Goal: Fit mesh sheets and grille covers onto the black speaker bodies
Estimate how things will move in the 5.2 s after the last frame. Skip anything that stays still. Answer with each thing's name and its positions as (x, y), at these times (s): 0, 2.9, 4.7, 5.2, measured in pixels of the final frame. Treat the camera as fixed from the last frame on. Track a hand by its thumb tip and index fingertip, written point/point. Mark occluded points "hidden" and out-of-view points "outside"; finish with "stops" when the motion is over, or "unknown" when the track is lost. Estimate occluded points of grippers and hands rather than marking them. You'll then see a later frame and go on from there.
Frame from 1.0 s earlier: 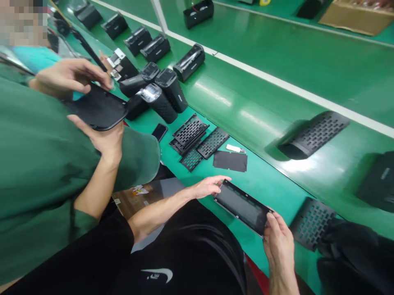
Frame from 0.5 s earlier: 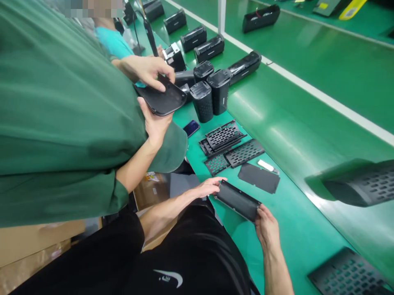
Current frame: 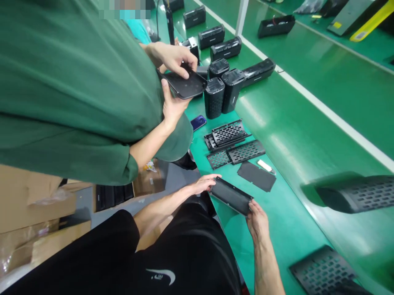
black grille cover with mesh lining: (231, 196) (236, 153) hidden hidden
black speaker body: hidden (293, 92) (295, 224) (298, 236)
left hand: (216, 181)/(222, 180) (226, 142)/(245, 156) unknown
right hand: (247, 203)/(249, 201) (300, 86)/(300, 87) (297, 230)/(326, 226) unknown

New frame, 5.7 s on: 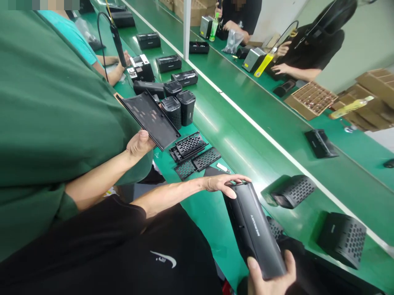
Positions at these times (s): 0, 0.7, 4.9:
black grille cover with mesh lining: hidden (231, 217) (216, 218)
black speaker body: (254, 229) (229, 217) (214, 220)
left hand: (237, 200)/(251, 184) (239, 188)/(234, 185) (170, 116)/(156, 84)
right hand: (251, 251)/(287, 251) (247, 233)/(241, 227) unknown

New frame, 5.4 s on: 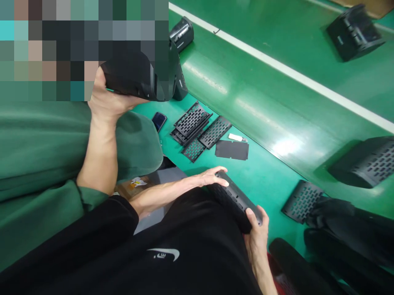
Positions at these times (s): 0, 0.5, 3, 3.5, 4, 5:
black speaker body: (236, 201) (249, 200) hidden hidden hidden hidden
black mesh sheet: (231, 150) (231, 150) (231, 149) (278, 149) (270, 105) (244, 172)
left hand: (144, 98)/(135, 70) (207, 109)/(224, 124) (140, 150)/(158, 128) (120, 114)/(150, 108) unknown

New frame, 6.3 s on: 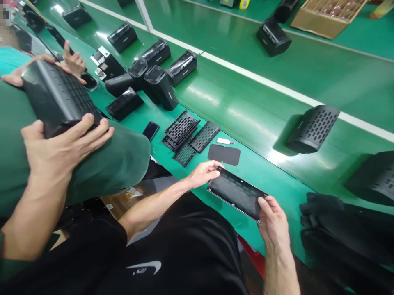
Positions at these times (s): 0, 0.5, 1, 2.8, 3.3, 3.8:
left hand: (46, 119)/(93, 121) (214, 173)/(217, 161) (220, 182)/(226, 169) (135, 145)/(167, 148) unknown

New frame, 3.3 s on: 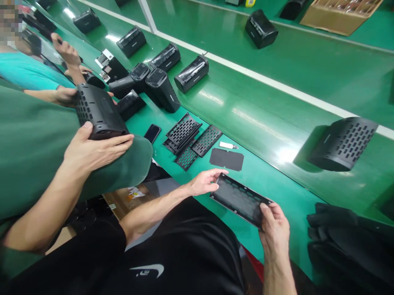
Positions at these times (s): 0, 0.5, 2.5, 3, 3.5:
black perforated grille cover: (241, 201) (242, 199) (233, 172) (225, 184) (227, 185)
black mesh sheet: (241, 200) (242, 199) (233, 172) (225, 184) (227, 185)

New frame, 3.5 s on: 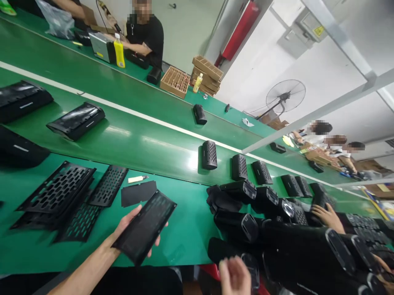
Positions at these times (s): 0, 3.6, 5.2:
black perforated grille cover: (145, 227) (158, 230) hidden
black mesh sheet: (145, 227) (158, 230) hidden
left hand: (144, 206)/(166, 225) (141, 207)/(137, 211) unknown

